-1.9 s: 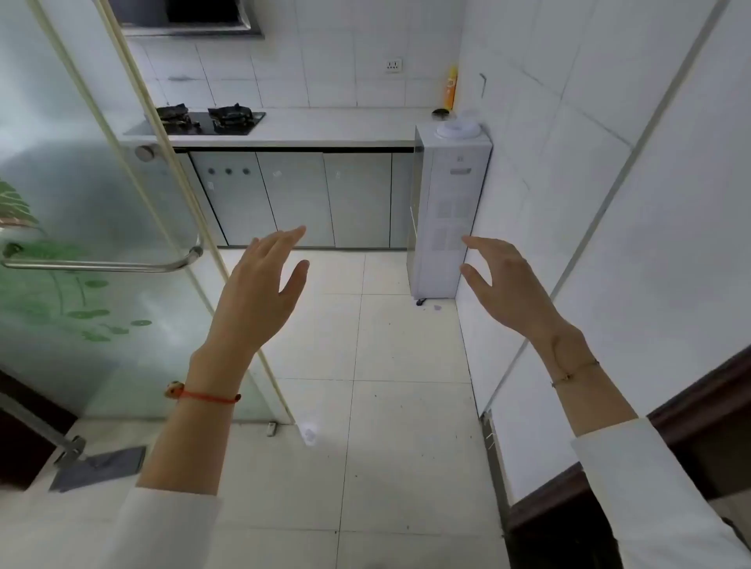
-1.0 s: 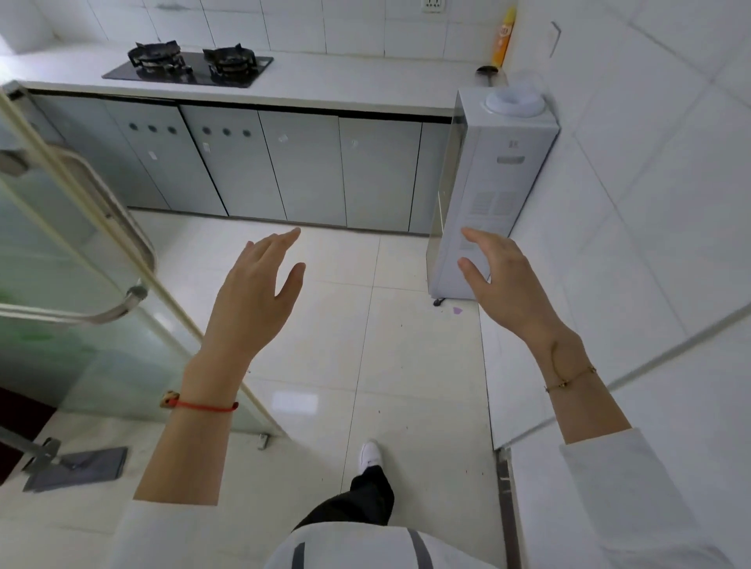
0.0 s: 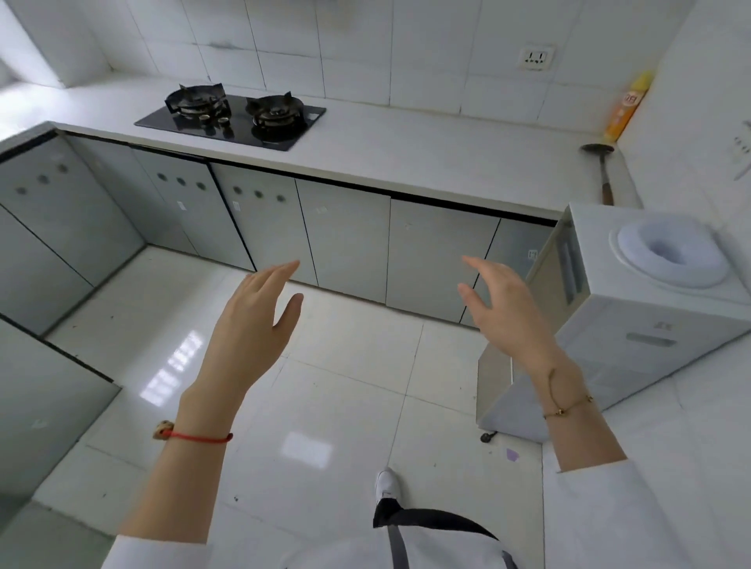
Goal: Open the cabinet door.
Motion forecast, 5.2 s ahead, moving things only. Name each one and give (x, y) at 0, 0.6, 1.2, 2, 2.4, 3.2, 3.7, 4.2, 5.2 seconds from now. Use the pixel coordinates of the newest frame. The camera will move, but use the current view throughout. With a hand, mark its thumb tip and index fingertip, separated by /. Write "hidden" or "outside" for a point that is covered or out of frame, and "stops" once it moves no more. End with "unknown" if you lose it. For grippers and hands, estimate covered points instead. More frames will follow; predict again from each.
grey cabinet door with black trim: (347, 244) (347, 244) (347, 244) (347, 244) (347, 244) (347, 244) (350, 235) (346, 242) (319, 250)
left hand: (296, 299)/(295, 265) (301, 184)/(297, 167) (304, 127)/(305, 116) (333, 141)/(333, 134) (341, 183)/(341, 176) (364, 201)/(367, 194) (372, 193)/(375, 189) (362, 206)/(365, 203) (324, 256)/(312, 239)
right hand: (462, 283)/(466, 256) (402, 176)/(403, 163) (380, 127)/(383, 120) (394, 136)/(395, 130) (391, 182)/(393, 175) (386, 205)/(388, 195) (387, 204)/(390, 195) (379, 212)/(380, 199) (326, 241)/(321, 228)

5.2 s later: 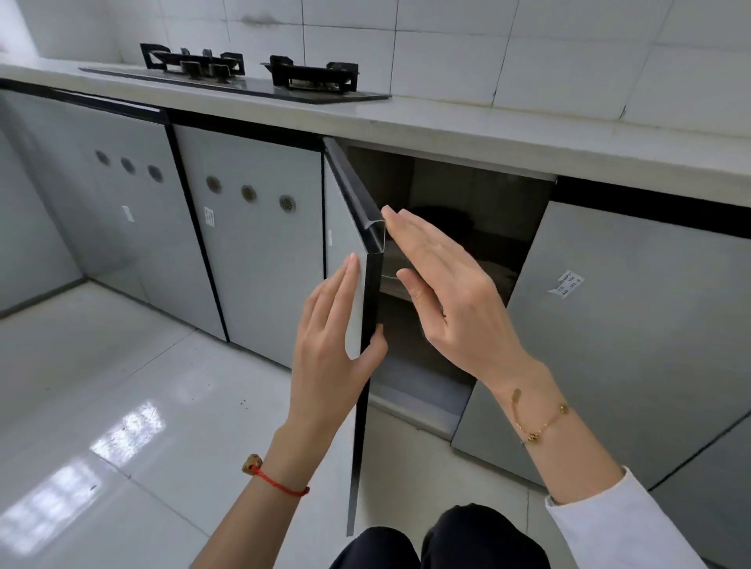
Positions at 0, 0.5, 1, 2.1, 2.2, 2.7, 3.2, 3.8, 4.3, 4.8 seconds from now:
grey cabinet door with black trim: (350, 317) (289, 347) (262, 325) (248, 297) stops
grey cabinet door with black trim: (610, 346) (610, 346) (610, 346) (610, 346) (610, 346) (610, 346) (634, 359) (637, 412) (700, 490) outside
left hand: (378, 324)/(354, 261) (216, 319)/(188, 259) (131, 291)/(115, 234) (320, 256)/(304, 200) (364, 253)/(354, 202) (529, 238)/(519, 202) (549, 241)/(549, 223) (602, 323)/(610, 293) outside outside
right hand: (404, 264)/(397, 214) (220, 254)/(197, 195) (132, 233)/(101, 174) (375, 236)/(375, 190) (418, 233)/(421, 189) (566, 220)/(576, 181) (570, 225)/(582, 186) (640, 293)/(665, 240) outside outside

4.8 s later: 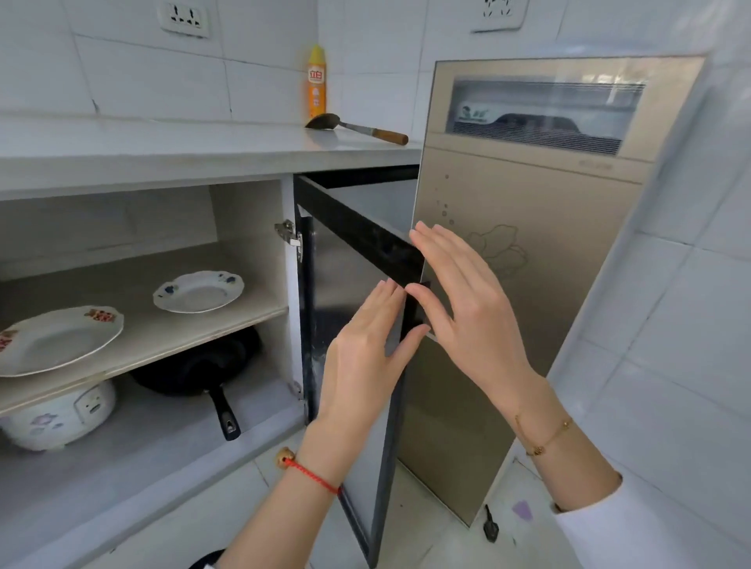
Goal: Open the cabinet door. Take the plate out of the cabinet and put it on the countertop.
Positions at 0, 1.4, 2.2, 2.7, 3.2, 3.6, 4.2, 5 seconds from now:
grey cabinet door with black trim: (358, 358) (392, 356) stops
left hand: (424, 327)/(402, 283) (332, 299)/(317, 261) outside outside outside outside outside outside
right hand: (416, 280)/(420, 232) (384, 250)/(381, 209) outside outside outside outside outside outside

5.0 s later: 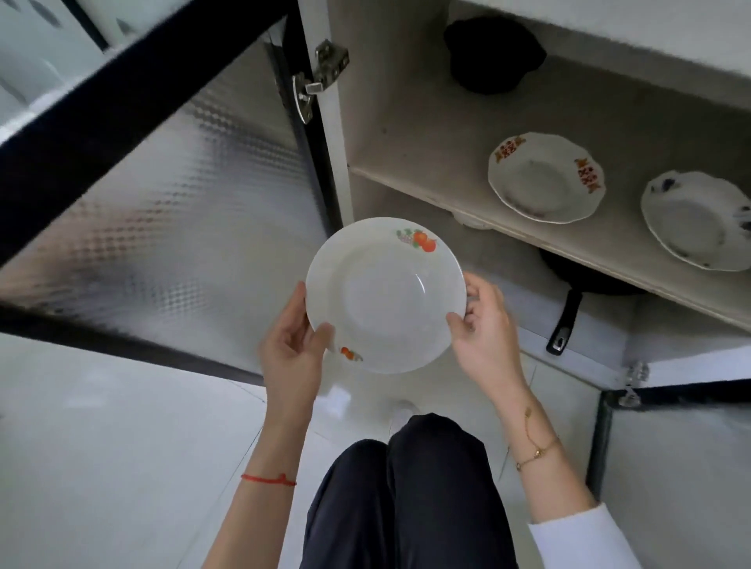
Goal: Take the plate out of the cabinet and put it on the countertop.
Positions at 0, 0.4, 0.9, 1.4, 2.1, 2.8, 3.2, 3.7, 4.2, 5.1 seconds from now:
round white plate with orange fruit print: (386, 294) (372, 292) hidden hidden outside outside outside stops
left hand: (328, 333)/(307, 284) (214, 379)/(160, 259) unknown
right hand: (453, 315)/(456, 276) (536, 337)/(543, 244) unknown

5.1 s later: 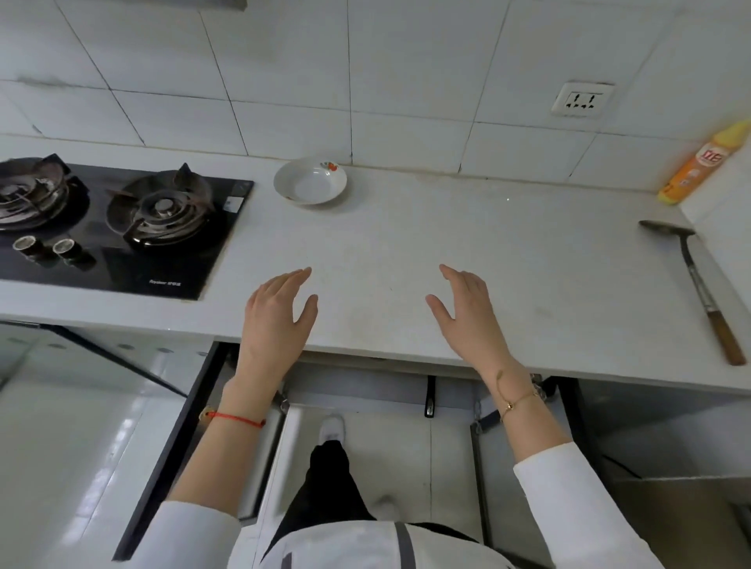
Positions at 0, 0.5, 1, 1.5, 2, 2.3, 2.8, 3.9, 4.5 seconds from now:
scalloped white plate with red pattern: hidden (378, 355) (378, 355) (378, 355) (378, 355) (378, 355) (379, 347) (370, 395) (364, 400)
left hand: (312, 298)/(308, 270) (308, 363)/(303, 331) (315, 364)/(315, 338) (335, 401)/(333, 383) (348, 370)/(341, 358) (353, 357)/(350, 346) (354, 349)/(352, 338) (345, 401)/(336, 381) (341, 410)/(332, 389)
right hand: (433, 295)/(444, 265) (441, 353)/(452, 321) (435, 363)/(442, 337) (415, 398)/(420, 381) (406, 368)/(412, 355) (404, 353)/(411, 343) (400, 344)/(405, 335) (397, 391)/(396, 374) (392, 401)/(392, 382)

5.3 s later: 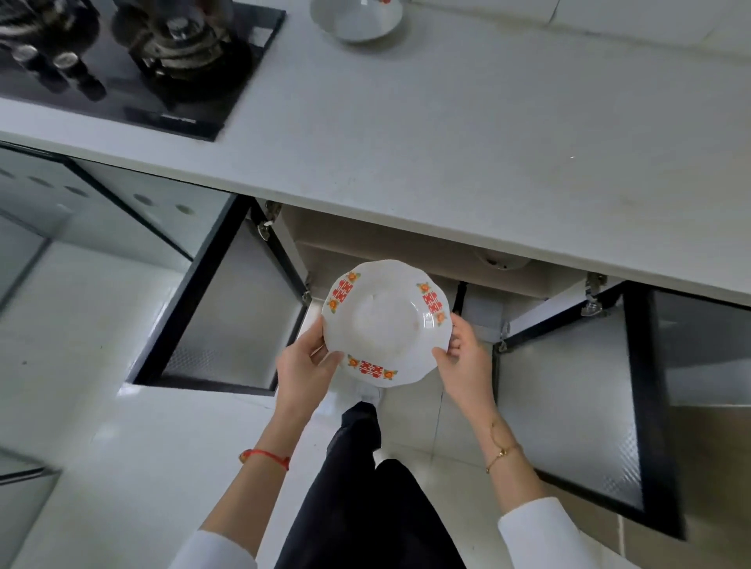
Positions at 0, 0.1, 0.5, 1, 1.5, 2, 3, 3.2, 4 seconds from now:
scalloped white plate with red pattern: (386, 323) (393, 325) (422, 297) (417, 155) (458, 66) outside (463, 16) (463, 14) outside
left hand: (342, 358)/(332, 313) (342, 366)/(335, 314) (348, 348)/(343, 279) (348, 201)/(345, 137) (398, 106)/(400, 51) (438, 22)/outside (428, 44)/(423, 24) (425, 39)/(410, 23) (417, 27)/(410, 0)
right hand: (435, 351)/(444, 314) (446, 355)/(458, 315) (490, 340)/(508, 285) (482, 209)/(501, 159) (508, 119)/(524, 77) (526, 33)/(534, 3) (493, 50)/(499, 32) (494, 45)/(508, 33) (537, 36)/(560, 7)

